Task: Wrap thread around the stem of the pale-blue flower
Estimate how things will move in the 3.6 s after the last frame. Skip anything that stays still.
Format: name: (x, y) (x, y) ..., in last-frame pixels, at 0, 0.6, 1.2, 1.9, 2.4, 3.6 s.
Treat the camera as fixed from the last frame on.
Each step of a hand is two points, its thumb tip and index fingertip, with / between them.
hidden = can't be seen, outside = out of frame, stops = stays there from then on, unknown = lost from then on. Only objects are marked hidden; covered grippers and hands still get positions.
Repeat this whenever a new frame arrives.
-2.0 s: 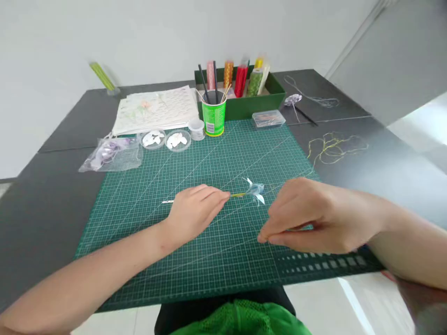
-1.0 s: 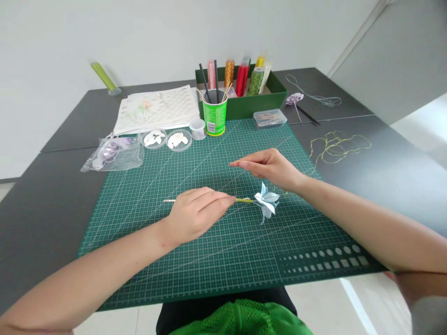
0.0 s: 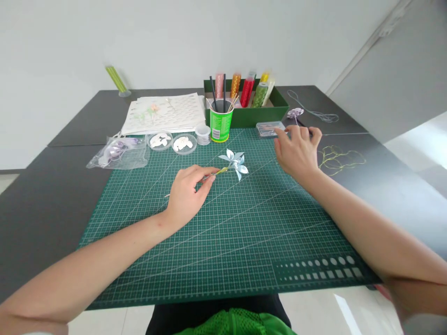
pale-blue flower with stem: (233, 165) (234, 167) (238, 170) (261, 212) (264, 212) (238, 171)
left hand: (213, 176)/(219, 173) (216, 178)/(221, 175) (219, 181)/(222, 177) (236, 210)/(233, 210) (236, 212)/(237, 211) (220, 180)/(219, 181)
right hand: (276, 141)/(273, 135) (233, 195)/(221, 187) (240, 210)/(231, 213) (246, 181)/(243, 183) (237, 180)/(237, 183) (242, 200)/(242, 205)

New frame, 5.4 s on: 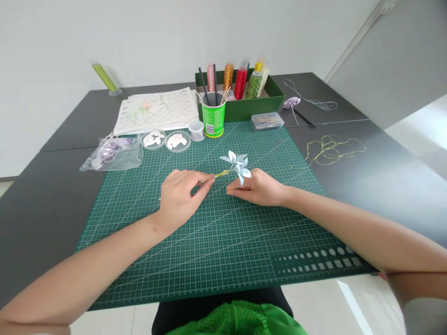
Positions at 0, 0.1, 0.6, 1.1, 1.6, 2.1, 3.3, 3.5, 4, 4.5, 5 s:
pale-blue flower with stem: (234, 167) (233, 165) (235, 171) (249, 201) (256, 208) (256, 206) (233, 168) (235, 173) (252, 200) (259, 207) (249, 184)
left hand: (213, 179)/(212, 181) (212, 177)/(211, 179) (214, 179)/(213, 182) (225, 200)/(225, 200) (228, 207)/(230, 207) (227, 205)/(228, 204) (212, 179)/(214, 180) (214, 182)/(216, 183) (228, 202)/(228, 203) (230, 208)/(234, 207) (223, 192)/(227, 186)
right hand: (229, 191)/(231, 196) (229, 195)/(230, 201) (236, 199)/(240, 209) (243, 185)/(240, 188) (237, 178)/(237, 180) (235, 174)/(233, 178) (236, 203)/(231, 204) (240, 199)/(235, 200) (242, 176)/(242, 180) (236, 172)/(235, 175) (241, 179)/(239, 181)

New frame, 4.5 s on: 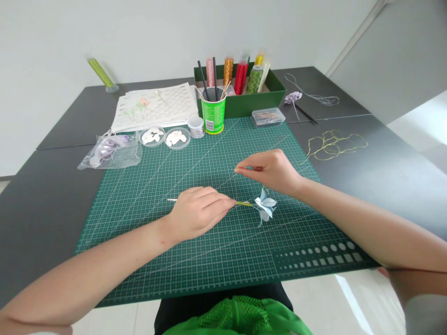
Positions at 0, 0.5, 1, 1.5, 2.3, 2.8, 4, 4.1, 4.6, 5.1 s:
pale-blue flower with stem: (261, 205) (250, 182) (229, 153) (231, 159) (259, 205) (263, 206) (232, 162) (235, 167) (251, 195) (257, 202)
left hand: (230, 206)/(234, 205) (224, 189)/(227, 184) (209, 170)/(211, 163) (211, 173)/(215, 170) (232, 205)/(233, 205) (231, 208)/(236, 208) (212, 175)/(215, 173) (214, 178)/(217, 177) (225, 196)/(229, 195) (231, 204)/(235, 204)
right hand: (237, 169)/(235, 172) (242, 177)/(240, 178) (239, 182)/(236, 184) (236, 201)/(233, 202) (245, 170)/(244, 175) (239, 172)/(239, 179) (237, 206)/(232, 205) (238, 207)/(233, 205) (250, 181)/(241, 185) (249, 171)/(245, 176)

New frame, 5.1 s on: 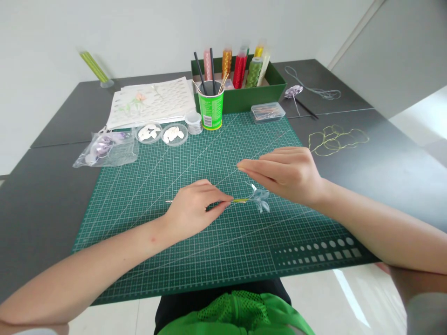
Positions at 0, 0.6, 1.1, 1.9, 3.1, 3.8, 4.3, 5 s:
pale-blue flower with stem: (255, 199) (239, 190) (262, 205) (254, 185) (225, 151) (226, 153) (229, 158) (248, 187)
left hand: (229, 202)/(233, 201) (225, 194)/(227, 195) (230, 207)/(233, 206) (223, 190)/(230, 185) (207, 170)/(211, 166) (207, 170)/(211, 166) (211, 173)/(212, 170) (224, 192)/(226, 195)
right hand: (247, 167)/(243, 172) (252, 187)/(240, 190) (245, 166)/(241, 168) (236, 176)/(239, 183) (416, 96)/(393, 98) (225, 173)/(215, 175) (232, 192)/(230, 196) (244, 166)/(229, 165)

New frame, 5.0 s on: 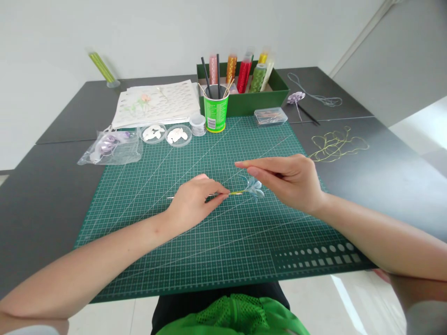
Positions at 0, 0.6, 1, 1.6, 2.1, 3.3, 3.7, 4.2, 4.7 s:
pale-blue flower with stem: (250, 190) (258, 202) (246, 174) (223, 149) (241, 173) (256, 187) (250, 180) (238, 165) (231, 140)
yellow-green thread: (332, 145) (332, 145) (332, 145) (329, 148) (325, 149) (326, 149) (327, 149) (331, 149) (350, 153)
left hand: (227, 194)/(229, 197) (232, 203)/(232, 205) (220, 181)/(221, 182) (207, 165)/(209, 161) (220, 183)/(222, 183) (229, 193)/(233, 184) (225, 189)/(231, 186) (219, 178)/(223, 176) (213, 162)/(218, 158)
right hand: (248, 169)/(234, 167) (238, 168)/(229, 167) (233, 183)/(233, 185) (235, 204)/(226, 204) (249, 192)/(234, 195) (240, 168)/(232, 179) (267, 130)/(270, 145) (245, 159)/(228, 155) (233, 172)/(214, 148)

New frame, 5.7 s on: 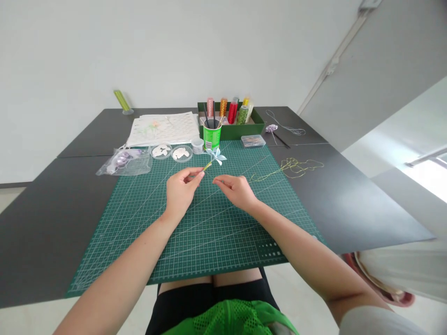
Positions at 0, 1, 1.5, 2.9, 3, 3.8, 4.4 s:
pale-blue flower with stem: (214, 158) (229, 183) (243, 196) (210, 151) (212, 153) (219, 160) (220, 163)
yellow-green thread: (295, 167) (294, 170) (294, 169) (293, 170) (285, 169) (289, 170) (290, 170)
left hand: (204, 173)/(204, 170) (210, 186)/(213, 186) (222, 195)/(224, 197) (194, 168)/(198, 161) (196, 169)/(201, 163) (203, 174)/(210, 168) (202, 175)/(206, 171)
right hand: (215, 182)/(211, 185) (228, 177)/(222, 177) (233, 168)/(227, 166) (314, 151)/(309, 155) (297, 146)/(292, 145) (214, 175)/(206, 175) (216, 182)/(213, 185)

